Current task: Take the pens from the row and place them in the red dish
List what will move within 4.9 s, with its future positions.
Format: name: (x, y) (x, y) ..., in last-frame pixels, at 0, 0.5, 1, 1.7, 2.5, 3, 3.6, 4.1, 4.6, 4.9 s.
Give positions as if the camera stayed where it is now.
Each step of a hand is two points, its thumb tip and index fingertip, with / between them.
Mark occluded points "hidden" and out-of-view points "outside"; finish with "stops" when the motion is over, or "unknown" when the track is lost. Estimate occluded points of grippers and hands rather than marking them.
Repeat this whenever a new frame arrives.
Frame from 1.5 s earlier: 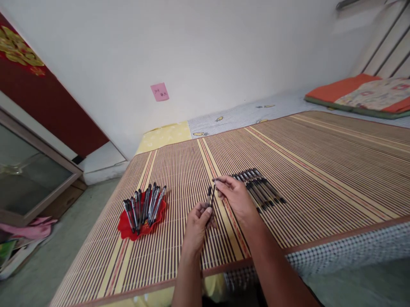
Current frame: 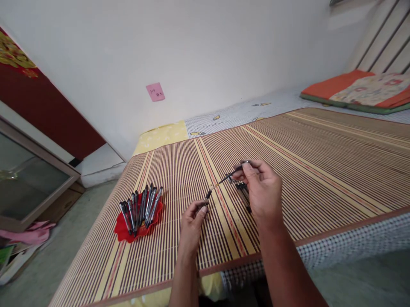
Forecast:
black pen: (218, 185) (219, 186) (220, 188) (209, 199) (211, 200) stops
left hand: (206, 207)/(208, 203) (207, 208)/(208, 204) (205, 208)/(207, 204) (207, 206)/(213, 204) (210, 206)/(217, 206) stops
right hand: (243, 162)/(243, 164) (244, 163)/(242, 163) (243, 165)/(240, 163) (218, 181)/(212, 180) (219, 181)/(212, 179) (215, 180)/(215, 183) (216, 182)/(216, 183) (220, 179)/(214, 175) (217, 183)/(215, 181) (220, 177)/(216, 180)

